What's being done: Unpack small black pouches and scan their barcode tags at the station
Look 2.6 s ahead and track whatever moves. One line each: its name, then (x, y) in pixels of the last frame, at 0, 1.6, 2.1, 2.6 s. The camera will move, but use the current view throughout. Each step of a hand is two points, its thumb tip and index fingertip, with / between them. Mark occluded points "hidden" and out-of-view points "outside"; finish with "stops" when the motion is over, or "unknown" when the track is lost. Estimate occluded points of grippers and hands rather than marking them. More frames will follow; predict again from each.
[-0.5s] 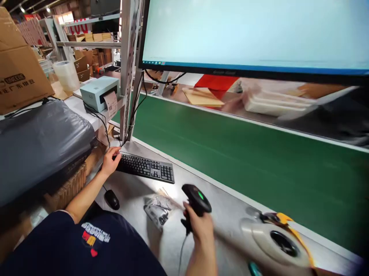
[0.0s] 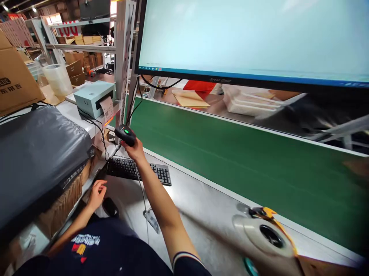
black barcode scanner: (126, 136) hidden hidden (207, 238)

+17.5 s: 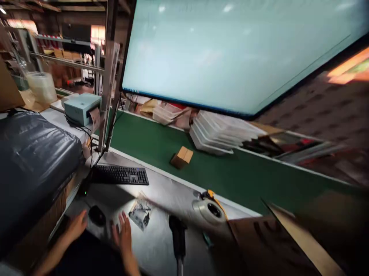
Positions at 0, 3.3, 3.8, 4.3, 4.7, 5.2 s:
dark gray plastic mailer bag: hidden (171, 212) (162, 218) (152, 217) (153, 219) (156, 222)
left hand: (87, 219)/(92, 211) (186, 252)/(186, 255) (123, 214)/(128, 206) (115, 224)/(118, 215) (122, 232)/(115, 230) (114, 249)/(111, 245)

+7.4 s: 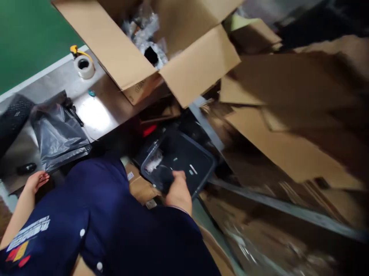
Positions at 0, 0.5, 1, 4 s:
black barcode scanner: (72, 109) (72, 109) (97, 108) (111, 108)
dark gray plastic mailer bag: (59, 134) (59, 134) (59, 134) (61, 109)
black keyboard: (12, 123) (12, 123) (21, 128) (9, 118)
left hand: (48, 172)/(47, 173) (34, 154)/(27, 149) (37, 129)/(21, 114) (46, 124)/(50, 127)

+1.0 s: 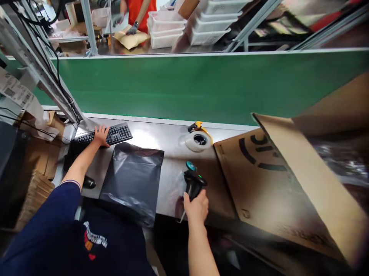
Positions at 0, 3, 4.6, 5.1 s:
black barcode scanner: (194, 183) (208, 194) hidden hidden
dark gray plastic mailer bag: (133, 182) (144, 147) hidden hidden
black keyboard: (103, 138) (101, 126) stops
left hand: (109, 145)/(109, 126) (120, 148)/(120, 151) (39, 110)/(40, 105) outside

